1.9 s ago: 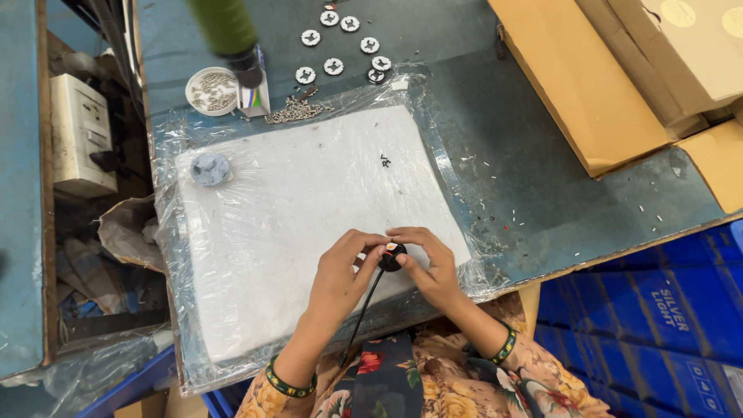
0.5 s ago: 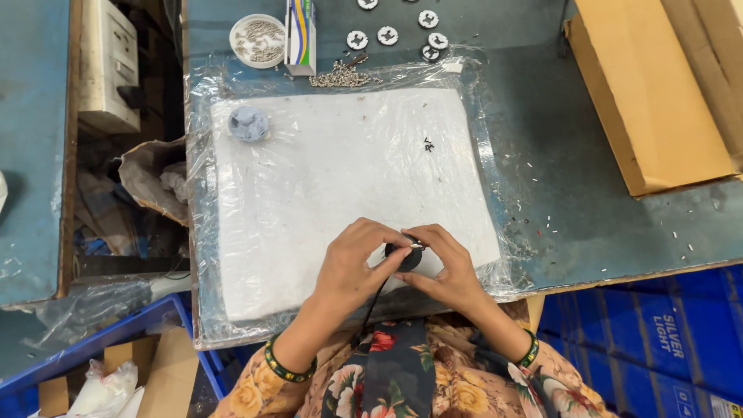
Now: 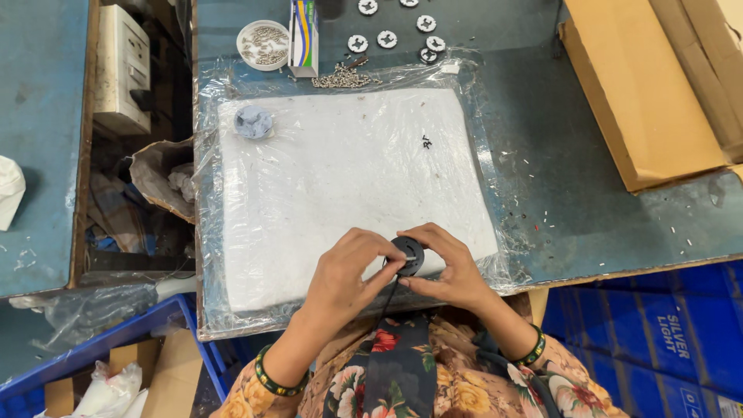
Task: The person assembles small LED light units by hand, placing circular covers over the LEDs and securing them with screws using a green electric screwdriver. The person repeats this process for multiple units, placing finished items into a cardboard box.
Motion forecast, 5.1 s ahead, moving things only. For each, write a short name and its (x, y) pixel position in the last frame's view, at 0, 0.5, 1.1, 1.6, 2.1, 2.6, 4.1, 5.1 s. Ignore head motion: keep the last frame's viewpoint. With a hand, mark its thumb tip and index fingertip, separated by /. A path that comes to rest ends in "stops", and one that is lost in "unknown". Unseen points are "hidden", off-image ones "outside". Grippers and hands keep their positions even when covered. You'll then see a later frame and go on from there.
black LED lamp housing with cable: (405, 255) (396, 227) (393, 226) (392, 230) (389, 227) (390, 228) (387, 234) (391, 235)
thin paste applicator stick: hidden hidden (282, 126) (273, 118) (267, 120) (276, 120) (382, 162) (413, 251)
left hand: (399, 263)/(395, 254) (392, 242)/(387, 234) (392, 241)/(386, 234) (392, 243)/(385, 237) (390, 241)/(384, 234) (390, 242)/(383, 235) (383, 247)/(377, 240) (390, 255)/(388, 257)
right hand: (405, 281)/(402, 235) (401, 251)/(391, 208) (292, 131)/(284, 119) (282, 116)/(278, 111) (278, 120)/(273, 115) (287, 121)/(280, 117) (400, 160)/(396, 159) (433, 253)/(430, 251)

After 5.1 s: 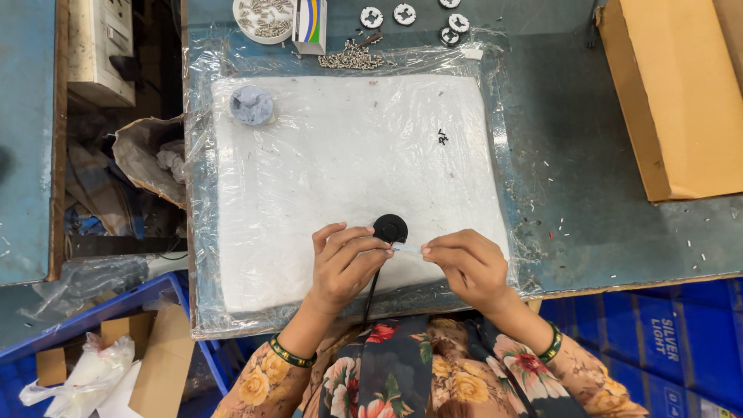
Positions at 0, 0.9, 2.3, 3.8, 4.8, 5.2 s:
thin paste applicator stick: (411, 250) (414, 249) (418, 244) (419, 245) (415, 259) (364, 184)
right hand: (432, 253)/(429, 252) (443, 257)/(429, 250) (439, 238)/(435, 237) (437, 244)/(439, 239) (437, 265)/(442, 262) (385, 184)/(382, 177)

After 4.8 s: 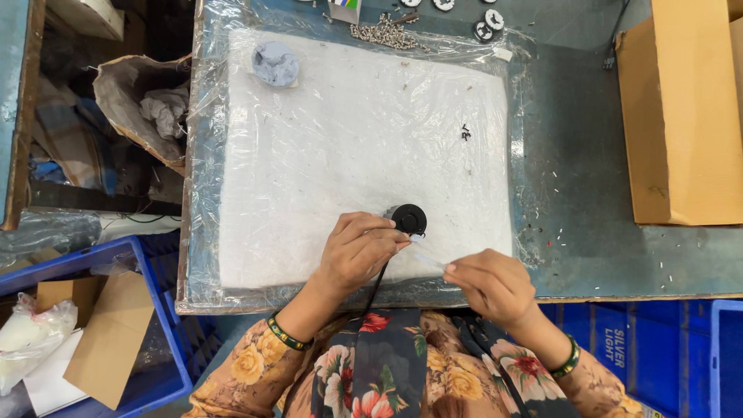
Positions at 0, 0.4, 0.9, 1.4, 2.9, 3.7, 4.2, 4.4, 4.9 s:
thin paste applicator stick: (431, 259) (400, 174) (302, 71) hidden hidden hidden hidden hidden hidden
left hand: (407, 242)/(393, 247) (406, 237)/(397, 237) (403, 231)/(401, 226) (402, 228)/(400, 225) (400, 229)/(398, 219) (399, 231)/(393, 218) (399, 232)/(394, 220) (398, 230)/(395, 218) (397, 180)/(387, 171)
right hand: (451, 268)/(458, 266) (422, 178)/(421, 170) (314, 76)/(311, 69) (356, 113)/(347, 86) (415, 231)/(417, 219) stops

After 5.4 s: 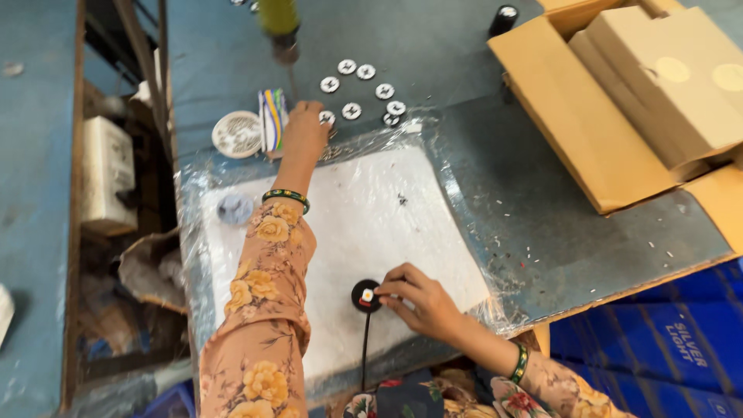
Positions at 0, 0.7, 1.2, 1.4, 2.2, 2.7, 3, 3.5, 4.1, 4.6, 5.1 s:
round white LED cover with black rim: (326, 118) (326, 118) (335, 138) (334, 157) (325, 249) (329, 297) (354, 315) (358, 308) stops
left hand: (330, 126)/(322, 110) (326, 147)/(319, 137) (339, 141)/(337, 128) (341, 177)/(342, 173) (328, 264)/(324, 236) (336, 311)/(327, 280) (361, 329)/(352, 297) (363, 322)/(358, 291) stops
right hand: (383, 301)/(381, 291) (422, 289)/(413, 292) (413, 294)/(409, 289) (411, 296)/(409, 290) (407, 301)/(407, 294) (391, 307)/(390, 299) (375, 308)/(371, 300) (376, 305)/(375, 298) (377, 305)/(375, 297) (378, 305)/(376, 299) (381, 308)/(362, 302)

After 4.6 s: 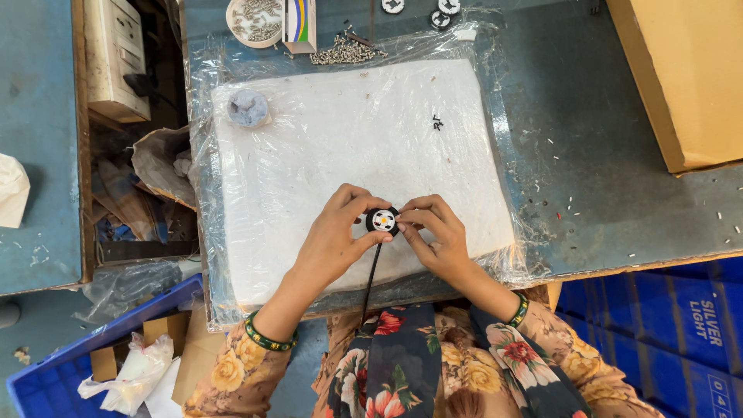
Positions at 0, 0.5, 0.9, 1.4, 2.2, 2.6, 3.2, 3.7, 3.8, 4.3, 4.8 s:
right hand: (401, 225)/(400, 218) (405, 228)/(386, 220) (401, 231)/(385, 223) (397, 241)/(385, 222) (394, 243)/(382, 223) (396, 241)/(385, 218) (395, 244)/(389, 226) (394, 244)/(383, 227) (394, 244)/(383, 227) (396, 245)/(389, 219) (396, 246)/(386, 228)

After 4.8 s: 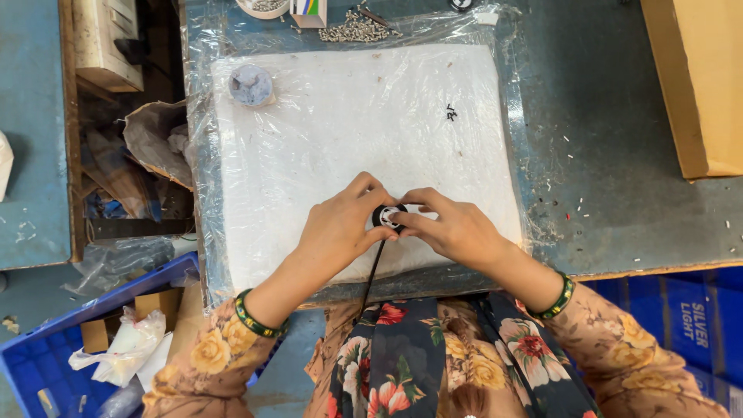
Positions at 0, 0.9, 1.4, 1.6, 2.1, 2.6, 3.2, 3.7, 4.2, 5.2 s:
right hand: (405, 236)/(396, 217) (405, 230)/(403, 216) (408, 233)/(397, 217) (407, 232)/(398, 217) (407, 234)/(396, 217) (408, 233)/(409, 209) (404, 235)/(406, 219) (403, 234)/(406, 219) (401, 237)/(410, 211) (400, 238)/(411, 204)

